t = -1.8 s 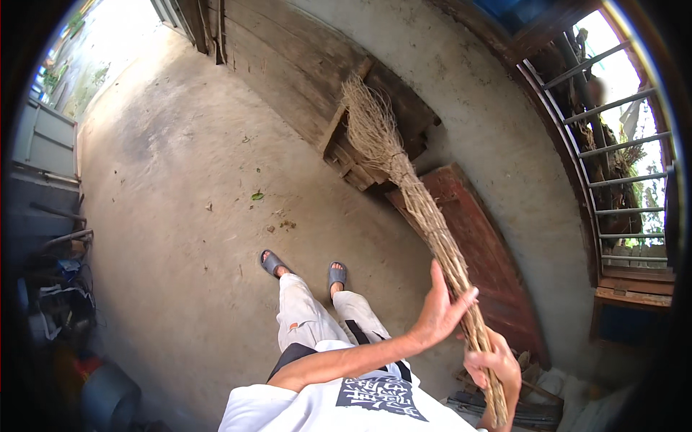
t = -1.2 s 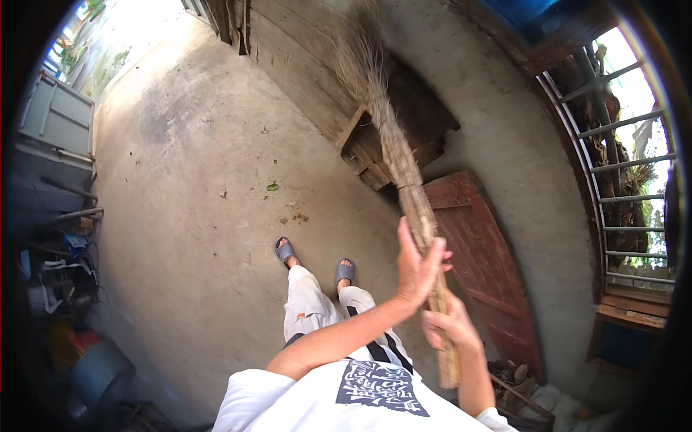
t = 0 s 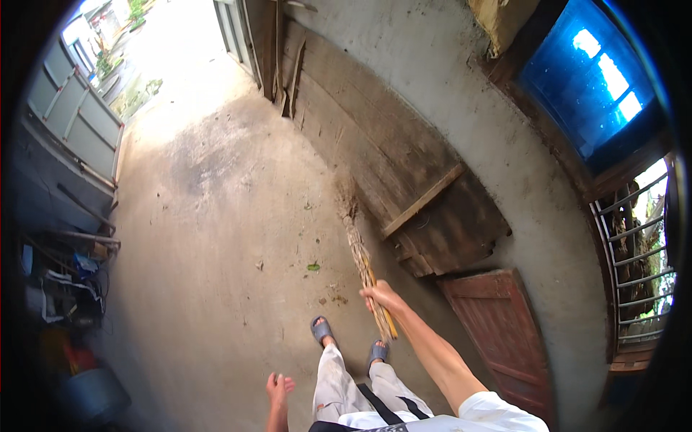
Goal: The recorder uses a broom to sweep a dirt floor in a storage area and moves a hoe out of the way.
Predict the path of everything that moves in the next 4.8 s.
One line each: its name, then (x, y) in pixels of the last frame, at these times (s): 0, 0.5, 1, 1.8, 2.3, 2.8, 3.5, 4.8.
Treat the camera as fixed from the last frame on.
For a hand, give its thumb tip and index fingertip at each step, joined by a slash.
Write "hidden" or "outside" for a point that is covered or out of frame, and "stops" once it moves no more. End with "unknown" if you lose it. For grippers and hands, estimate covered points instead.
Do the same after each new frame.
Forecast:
twig broom: (359, 251) (297, 168) (335, 199) (316, 188) (338, 297) (379, 344) (358, 297) (346, 282)
left hand: (281, 376)/(273, 372) (315, 197)/(316, 202) (314, 274)/(307, 263) (320, 206)/(316, 211) (348, 339)/(344, 344) (289, 372)/(291, 375) (280, 385)/(282, 386) (394, 370)/(391, 372)
right hand: (363, 292)/(366, 292) (382, 286)/(388, 272) (418, 366)/(423, 360) (406, 382)/(409, 376) (336, 351)/(334, 357) (372, 368)/(378, 371) (352, 335)/(355, 337) (414, 269)/(416, 266)

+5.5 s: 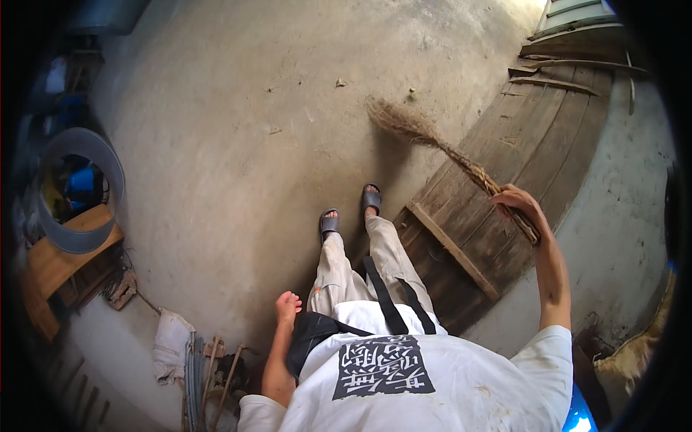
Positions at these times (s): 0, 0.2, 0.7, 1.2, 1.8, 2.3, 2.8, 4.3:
twig broom: (460, 160) (451, 160) (273, 200) (383, 102) (243, 155) (412, 31) (227, 54) outside
left hand: (292, 295)/(291, 292) (299, 297)/(298, 294) (300, 299)/(303, 298) (273, 275)/(276, 272) (273, 287)/(280, 286) (270, 233)/(276, 233) (246, 198)/(250, 204) (226, 88)/(229, 97)
right hand: (493, 202)/(499, 205) (494, 211)/(497, 210) (312, 217)/(323, 220) (413, 151)/(418, 158) (268, 164)/(272, 168) (432, 60)/(432, 69) (249, 67)/(258, 72) outside

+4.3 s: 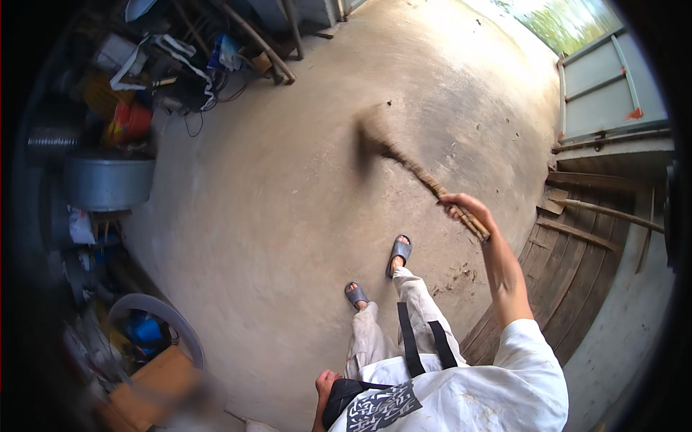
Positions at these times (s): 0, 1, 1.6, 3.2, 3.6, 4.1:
twig broom: (422, 175) (476, 166) (315, 85) (341, 77) (327, 98) (358, 53)
left hand: (332, 372)/(332, 370) (321, 310)/(319, 309) (351, 102)/(357, 109) (368, 98)/(367, 101) (367, 116)/(369, 125) (394, 72)/(394, 81)
right hand: (444, 198)/(444, 205) (490, 217)/(492, 222) (358, 115)/(367, 132) (377, 114)/(383, 101) (389, 117)/(386, 103) (418, 90)/(418, 76)

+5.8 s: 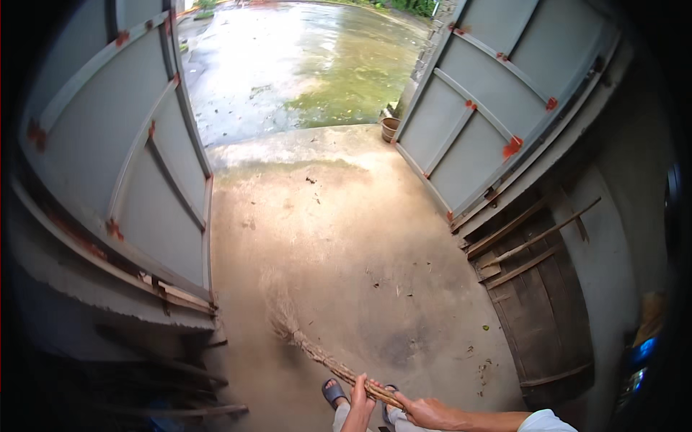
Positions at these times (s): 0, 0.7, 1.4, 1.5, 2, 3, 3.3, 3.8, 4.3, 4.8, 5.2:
twig broom: (330, 365) (403, 355) (509, 429) (511, 425) (470, 371) (507, 367) (519, 372) (528, 379) (520, 346) (508, 314) (488, 291)
left hand: (363, 377)/(366, 381) (416, 384)/(420, 388) (369, 421)/(361, 424) (351, 421)/(345, 424) (358, 404)/(350, 403) (397, 411)/(390, 414) (408, 397)/(399, 400) (396, 423)/(386, 425) (390, 409)/(379, 410) (377, 408)/(370, 409) (368, 414)/(360, 415)
right hand: (404, 412)/(399, 399) (449, 419)/(447, 414) outside outside (459, 420)/(457, 423) (496, 407)/(493, 407) (510, 419)/(507, 419) (511, 393)/(509, 393) (515, 381)/(513, 381) (508, 353)/(507, 353) (495, 334)/(494, 334)

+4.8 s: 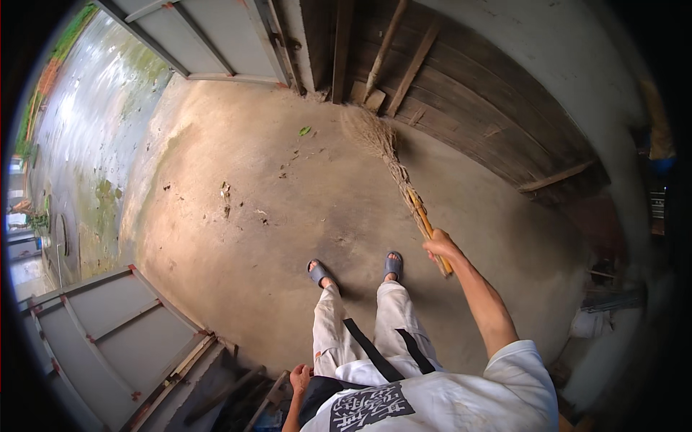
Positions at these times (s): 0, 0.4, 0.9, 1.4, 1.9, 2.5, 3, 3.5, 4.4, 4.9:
twig broom: (403, 184) (344, 179) (346, 189) (428, 272) (284, 237) (271, 213) (300, 129) (253, 108) (330, 226) (249, 134)
left hand: (306, 365)/(307, 363) (308, 368)/(308, 367) (304, 362)/(306, 363) (291, 357)/(294, 357) (291, 359)/(294, 357) (306, 360)/(308, 357) (312, 313)/(314, 312) (366, 265)/(366, 265) (431, 177)/(430, 175) (409, 144)/(408, 148)
right hand: (427, 243)/(428, 241) (385, 235)/(387, 233) (390, 260)/(393, 256) (410, 303)/(415, 307) (313, 293)/(317, 289) (294, 245)/(300, 246) (321, 170)/(327, 169) (288, 124)/(292, 121) (350, 170)/(352, 165) (250, 76)/(251, 89)

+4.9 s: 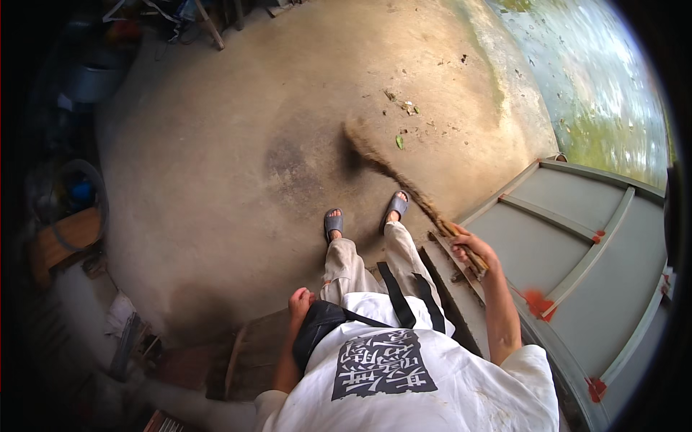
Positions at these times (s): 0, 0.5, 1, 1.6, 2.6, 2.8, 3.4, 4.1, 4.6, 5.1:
twig broom: (411, 190) (428, 176) (275, 250) (440, 196) (317, 110) (408, 98) (285, 79) (447, 45) (424, 2) (468, 8)
left hand: (307, 291)/(307, 287) (316, 284)/(316, 281) (306, 310)/(308, 307) (319, 280)/(320, 278) (278, 229)/(280, 228) (277, 214)/(280, 213) (281, 211)/(284, 212) (303, 146)/(302, 146) (310, 85)/(310, 87) (305, 13)/(303, 17)
right hand: (453, 239)/(448, 225) (465, 239)/(464, 214) (316, 259)/(312, 255) (483, 239)/(479, 233) (391, 138)/(406, 137) (460, 151)/(473, 159) (350, 104)/(363, 102) (490, 92)/(497, 102) (455, 42)/(463, 56) (489, 37)/(496, 47)

